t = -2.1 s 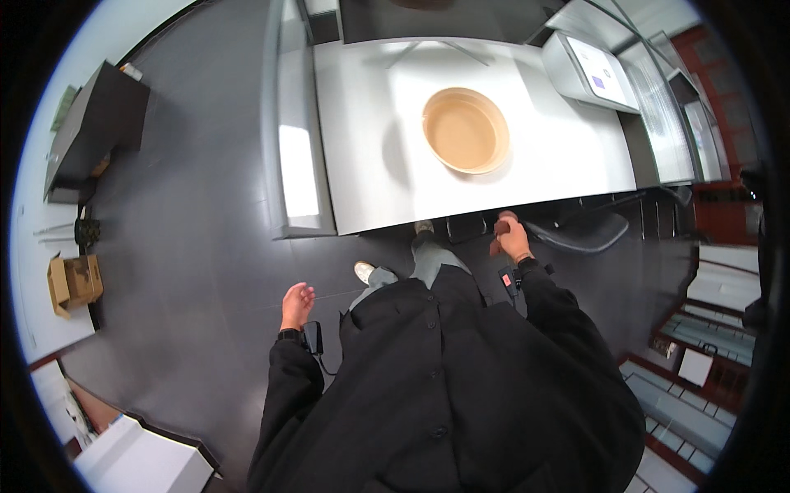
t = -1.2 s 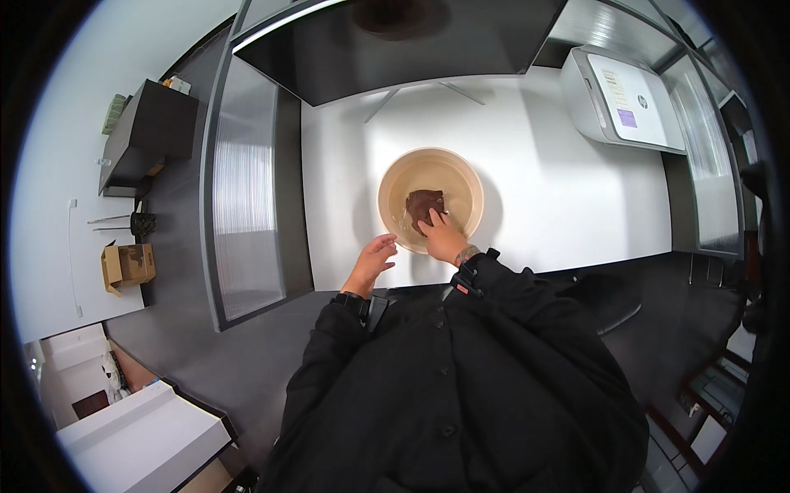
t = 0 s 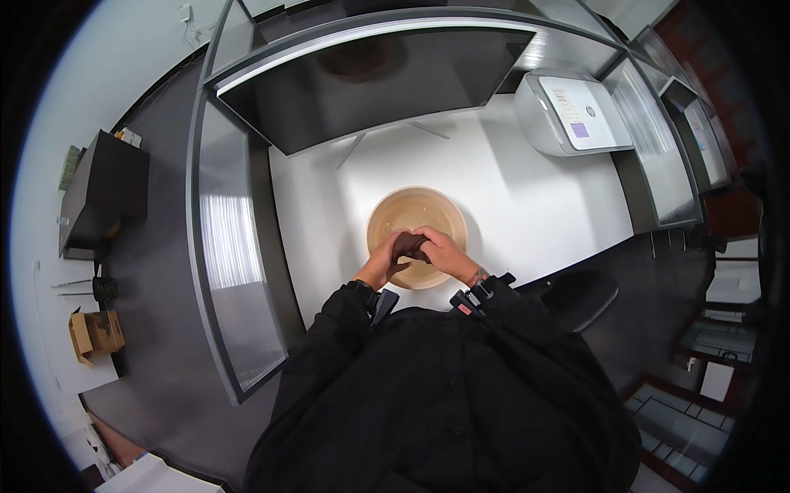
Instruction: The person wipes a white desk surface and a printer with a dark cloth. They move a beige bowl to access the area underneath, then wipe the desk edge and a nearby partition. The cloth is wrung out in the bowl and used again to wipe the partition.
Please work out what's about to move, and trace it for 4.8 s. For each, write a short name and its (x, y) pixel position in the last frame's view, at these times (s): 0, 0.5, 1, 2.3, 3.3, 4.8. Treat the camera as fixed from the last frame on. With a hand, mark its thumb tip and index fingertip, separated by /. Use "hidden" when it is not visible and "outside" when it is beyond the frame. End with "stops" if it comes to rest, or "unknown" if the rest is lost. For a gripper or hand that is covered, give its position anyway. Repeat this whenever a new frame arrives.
dark brown cloth: (410, 246) (410, 239) (415, 247) (412, 235) (416, 245) (422, 234)
left hand: (399, 231)/(414, 235) (403, 232)/(411, 240) (411, 255)/(413, 240) (400, 219)/(419, 226) (407, 228)/(411, 244) (416, 242)/(414, 224)
right hand: (422, 241)/(410, 234) (407, 239)/(413, 228) (421, 237)/(428, 239) (415, 231)/(414, 214) (415, 231)/(419, 235) (423, 225)/(417, 220)

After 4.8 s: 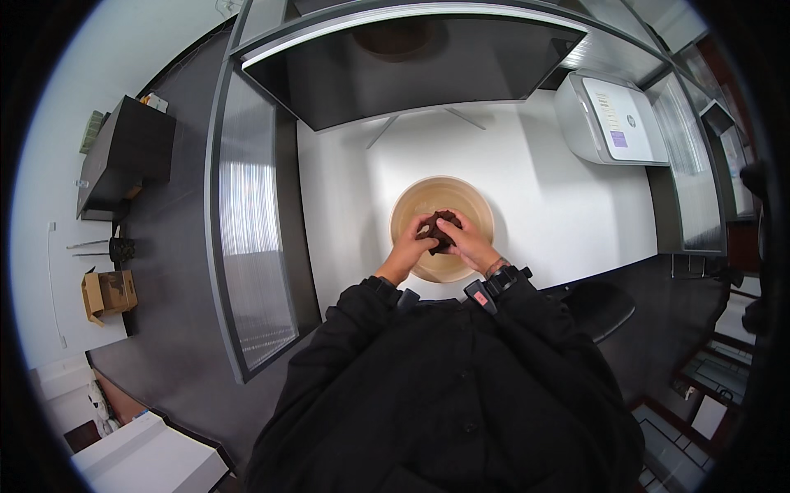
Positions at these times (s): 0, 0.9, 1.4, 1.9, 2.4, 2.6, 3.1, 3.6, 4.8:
left hand: (434, 238)/(434, 219) (430, 213)/(436, 222) (440, 223)/(435, 230) (420, 215)/(437, 227) (428, 217)/(446, 233) (431, 216)/(437, 225) (441, 227)/(436, 234) (453, 229)/(452, 231) (467, 253)/(460, 245)
right hand: (442, 222)/(437, 215) (443, 212)/(435, 219) (441, 219)/(428, 224) (432, 225)/(434, 219) (430, 235)/(435, 232) (439, 220)/(438, 222) (442, 225)/(434, 227) (444, 222)/(436, 226) (448, 239)/(442, 243)

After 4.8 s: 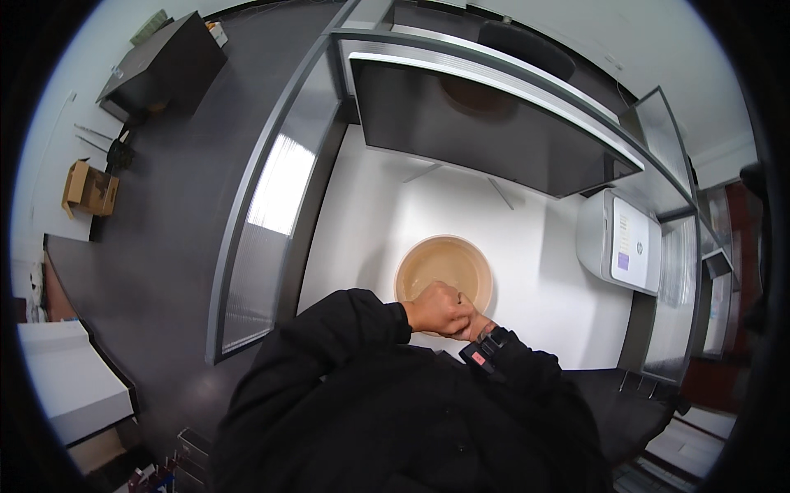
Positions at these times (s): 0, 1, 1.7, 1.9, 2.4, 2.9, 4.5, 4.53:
dark brown cloth: hidden hidden (451, 287) (447, 285) (455, 292) (449, 293) (307, 327) (305, 326)
left hand: (464, 318)/(460, 308) (465, 318)/(463, 310) (446, 272)/(444, 277) (443, 265)/(442, 285) (460, 276)/(449, 281) (446, 274)/(440, 281) (287, 419)/(291, 419) (287, 419)/(291, 419)
right hand: (447, 297)/(440, 299) (454, 296)/(444, 302) (459, 271)/(453, 278) (456, 276)/(452, 275) (466, 269)/(453, 278) (452, 268)/(440, 277) (300, 318)/(307, 314) (299, 316)/(304, 315)

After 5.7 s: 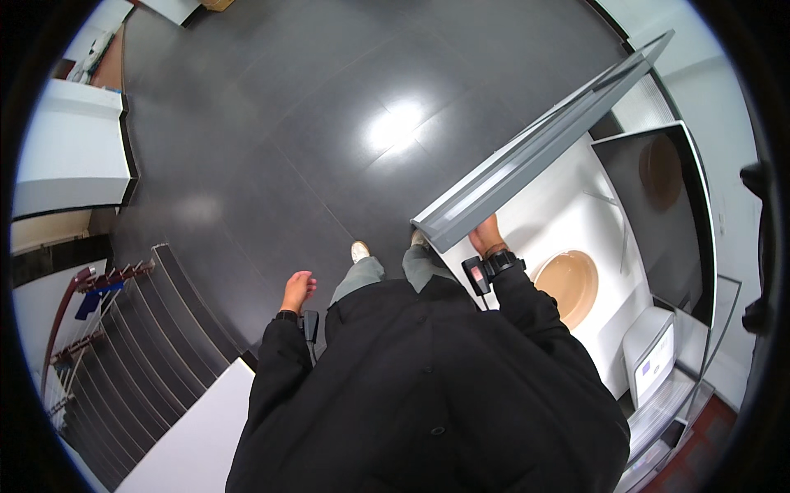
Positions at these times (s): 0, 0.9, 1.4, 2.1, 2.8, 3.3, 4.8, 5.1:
dark brown cloth: hidden (461, 230) (535, 161) (474, 210) (428, 236) (501, 170) (487, 195) (545, 148)
left hand: (307, 274)/(311, 274) (302, 252)/(306, 253) (280, 263)/(284, 263) (295, 217)/(300, 216) (390, 212)/(397, 215) (435, 198)/(452, 177) (457, 210)/(475, 178) (454, 210)/(472, 181)
right hand: (482, 190)/(468, 190) (472, 202)/(461, 200) (547, 138)/(537, 135) (486, 184)/(477, 182) (445, 224)/(435, 223) (512, 164)/(509, 156) (467, 212)/(495, 184) (534, 150)/(551, 134)

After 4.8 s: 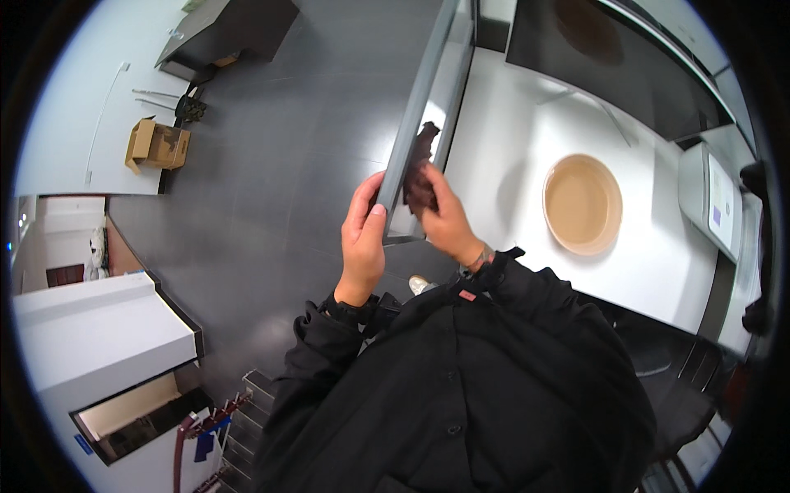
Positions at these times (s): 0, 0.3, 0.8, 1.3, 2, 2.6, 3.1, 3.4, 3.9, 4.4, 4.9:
dark brown cloth: (420, 175) (446, 100) (448, 98) (415, 204) (429, 181) (447, 125) (426, 193) (418, 221) (415, 186) (419, 164) (452, 82)
right hand: (415, 200)/(418, 163) (438, 110)/(442, 85) (443, 107)/(443, 84) (408, 241)/(407, 202) (425, 193)/(431, 161) (444, 130)/(450, 108) (421, 205)/(427, 173) (412, 245)/(415, 207) (413, 215)/(414, 167) (407, 200)/(412, 150) (441, 83)/(451, 63)

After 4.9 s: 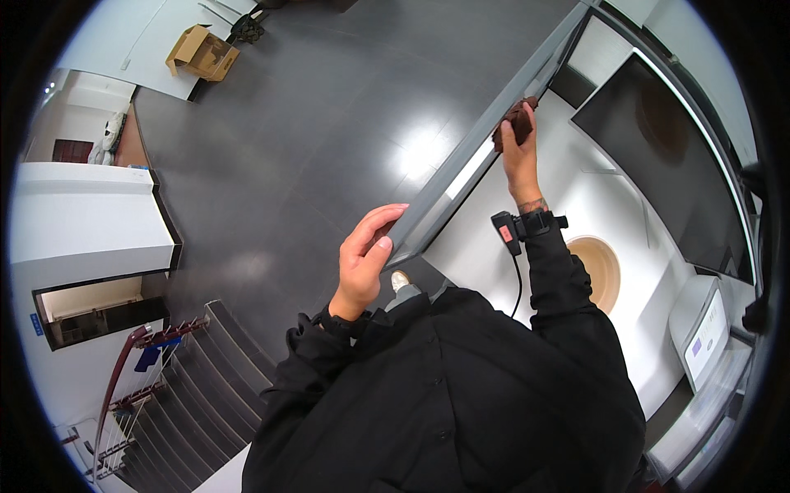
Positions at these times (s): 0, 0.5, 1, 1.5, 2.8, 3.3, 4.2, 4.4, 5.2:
dark brown cloth: (515, 124) (473, 178) (423, 242) (451, 207) (426, 253) (471, 195) (529, 131) (530, 132) (458, 209)
left hand: (387, 241)/(401, 212) (382, 243)/(397, 212) (383, 239)/(399, 208) (379, 239)/(392, 201) (379, 242)/(392, 202) (378, 244)/(388, 210) (356, 277)/(367, 266) (355, 276)/(370, 266) (426, 202)/(429, 181)
right hand: (504, 123)/(521, 105) (462, 183)/(481, 159) (408, 257)/(432, 224) (444, 214)/(460, 193) (425, 251)/(418, 246) (472, 189)/(473, 180) (529, 126)/(532, 122) (529, 127)/(532, 122) (458, 201)/(463, 195)

